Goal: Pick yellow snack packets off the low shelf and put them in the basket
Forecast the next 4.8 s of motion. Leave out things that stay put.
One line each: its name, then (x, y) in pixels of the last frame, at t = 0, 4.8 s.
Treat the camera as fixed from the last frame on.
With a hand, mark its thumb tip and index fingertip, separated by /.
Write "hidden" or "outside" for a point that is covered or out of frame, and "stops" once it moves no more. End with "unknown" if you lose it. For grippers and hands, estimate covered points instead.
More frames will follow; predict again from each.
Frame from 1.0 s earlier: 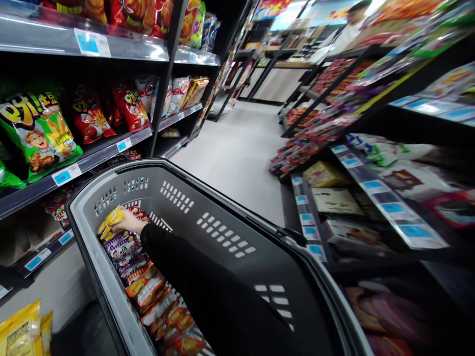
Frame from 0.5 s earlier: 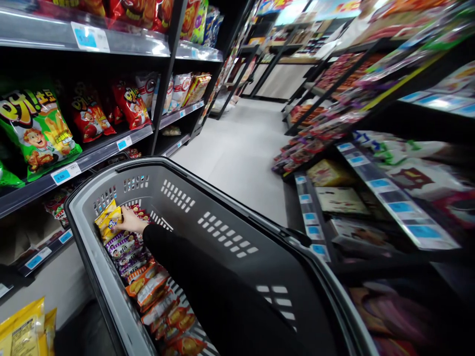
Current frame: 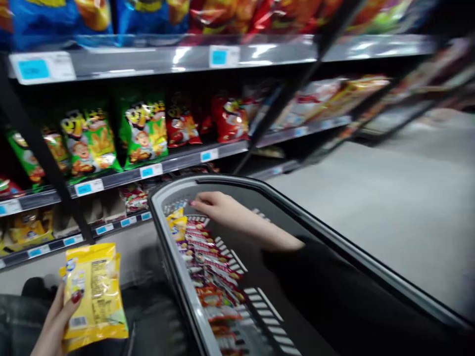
right hand: (183, 207)/(197, 218) (129, 246)/(137, 251)

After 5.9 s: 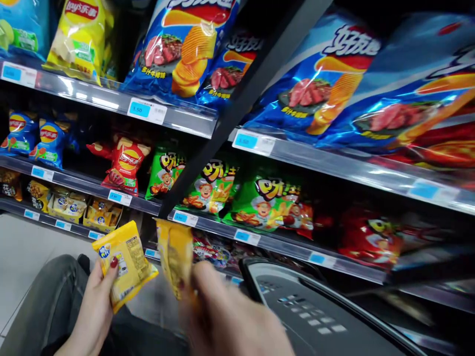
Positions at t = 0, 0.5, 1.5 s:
bunch of yellow snack packets: (125, 264) (136, 268) (153, 315)
left hand: (122, 259)/(117, 249) (129, 278)/(121, 270) (143, 325)/(150, 321)
right hand: (178, 281)/(174, 283) (113, 304)/(113, 299) (175, 252)/(182, 259)

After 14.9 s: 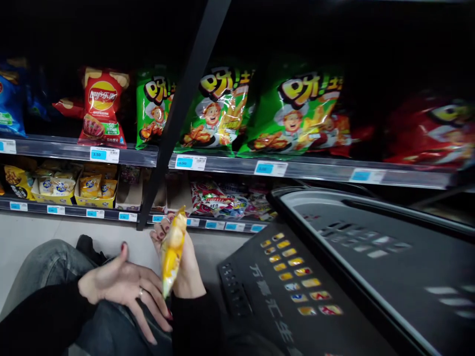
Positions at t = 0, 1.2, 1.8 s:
yellow snack packet: (173, 251) (192, 284) (191, 282)
left hand: (129, 248)/(167, 289) (180, 314)/(175, 322) (177, 306)/(173, 320)
right hand: (174, 214)/(168, 223) (167, 229)/(166, 240) (168, 225)/(164, 236)

